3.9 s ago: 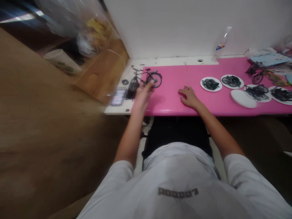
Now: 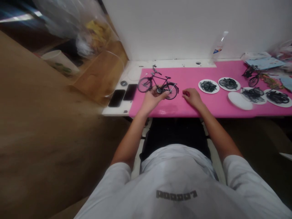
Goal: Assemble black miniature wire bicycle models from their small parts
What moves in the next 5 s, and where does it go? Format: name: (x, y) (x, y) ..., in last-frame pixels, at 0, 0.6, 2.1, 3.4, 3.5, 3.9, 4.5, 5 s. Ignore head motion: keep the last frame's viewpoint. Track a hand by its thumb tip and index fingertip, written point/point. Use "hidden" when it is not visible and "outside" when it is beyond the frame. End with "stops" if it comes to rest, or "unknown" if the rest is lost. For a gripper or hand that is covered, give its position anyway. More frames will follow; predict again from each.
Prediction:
small black bicycle part: (184, 92) (183, 92) (175, 92) stops
right hand: (183, 96)/(182, 94) (184, 94)/(183, 92) (175, 93)/(174, 92) (176, 93)/(172, 94) stops

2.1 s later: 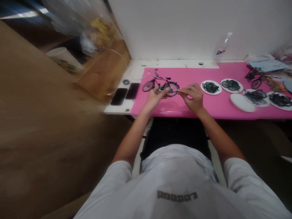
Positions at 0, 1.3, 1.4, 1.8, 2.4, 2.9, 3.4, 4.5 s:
left hand: (170, 88)/(167, 88) (168, 89)/(164, 88) (169, 89)/(164, 87) (168, 89)/(164, 86) (170, 89)/(165, 82) (169, 89)/(165, 85) (171, 92)/(166, 87) (170, 91)/(164, 89)

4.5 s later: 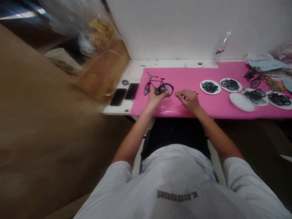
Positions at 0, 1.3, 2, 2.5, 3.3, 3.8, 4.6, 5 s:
right hand: (176, 94)/(174, 95) (188, 98)/(186, 100) (180, 93)/(179, 95) (179, 90)/(178, 91) (177, 92)/(177, 94) (177, 92)/(178, 94) (177, 92)/(178, 94) (177, 92)/(176, 90)

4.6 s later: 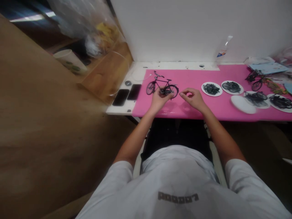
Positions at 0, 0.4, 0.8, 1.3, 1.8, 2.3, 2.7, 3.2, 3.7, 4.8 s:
black miniature bicycle model: (162, 86) (164, 87) (165, 87) (165, 88) (163, 87) (164, 88) (165, 88) (166, 90) stops
left hand: (174, 94)/(167, 89) (175, 95)/(168, 89) (176, 97)/(169, 90) (176, 96)/(169, 90) (175, 96)/(168, 89) (175, 97)/(169, 90) (175, 98)/(170, 92) (175, 99)/(171, 92) stops
right hand: (179, 93)/(180, 95) (179, 93)/(178, 91) (180, 93)/(180, 93) (179, 93)/(179, 93) (178, 97)/(183, 98) (177, 99)/(175, 98) (177, 99)/(176, 100) (178, 99)/(176, 99) stops

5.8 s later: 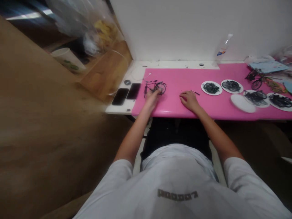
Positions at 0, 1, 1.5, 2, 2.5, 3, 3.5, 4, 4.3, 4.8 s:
black miniature bicycle model: (155, 88) (160, 91) (160, 91) (156, 90) (156, 91) (163, 92) (161, 91) (160, 90) (163, 90) (165, 90)
left hand: (161, 89)/(159, 89) (168, 96)/(164, 93) (168, 96)/(164, 93) (165, 93)/(161, 91) (166, 94)/(161, 91) (171, 100)/(168, 94) (169, 97)/(165, 92) (166, 95)/(164, 89) (169, 92)/(168, 90) (171, 91)/(171, 91)
right hand: (181, 98)/(179, 97) (178, 100)/(179, 91) (180, 98)/(180, 92) (185, 96)/(183, 89) (185, 95)/(184, 94) (184, 95)/(184, 96) (185, 96)/(184, 96) (184, 94)/(183, 93) (176, 97)/(175, 92) (178, 96)/(175, 94)

